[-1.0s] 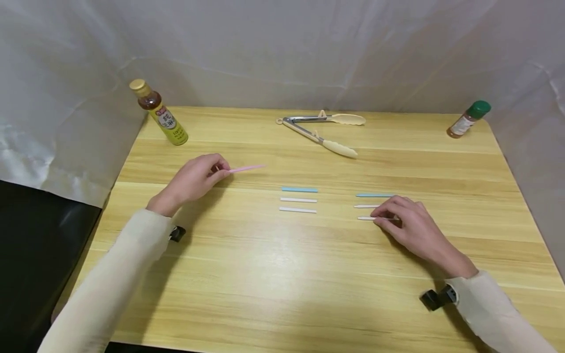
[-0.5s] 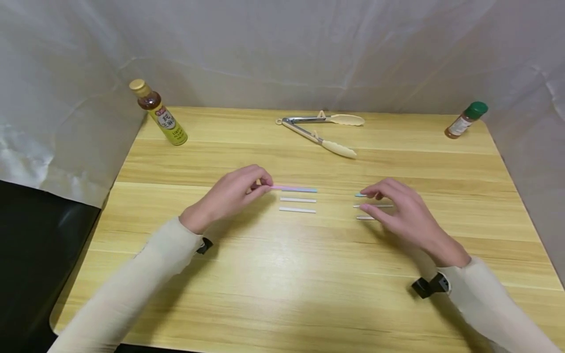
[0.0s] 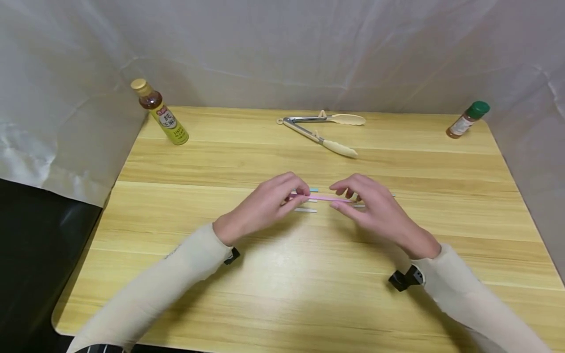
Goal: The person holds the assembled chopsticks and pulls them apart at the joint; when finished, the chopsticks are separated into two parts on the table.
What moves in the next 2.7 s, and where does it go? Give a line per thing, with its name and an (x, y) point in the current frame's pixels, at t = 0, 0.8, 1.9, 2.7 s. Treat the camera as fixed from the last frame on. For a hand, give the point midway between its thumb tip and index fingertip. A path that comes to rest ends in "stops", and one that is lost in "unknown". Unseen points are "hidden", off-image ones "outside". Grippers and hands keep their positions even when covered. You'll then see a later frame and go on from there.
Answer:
pink chopstick half: (335, 199) (341, 201) (352, 195) hidden
left hand: (309, 199) (325, 203) (309, 191) unknown
right hand: (334, 199) (334, 204) (360, 199) unknown

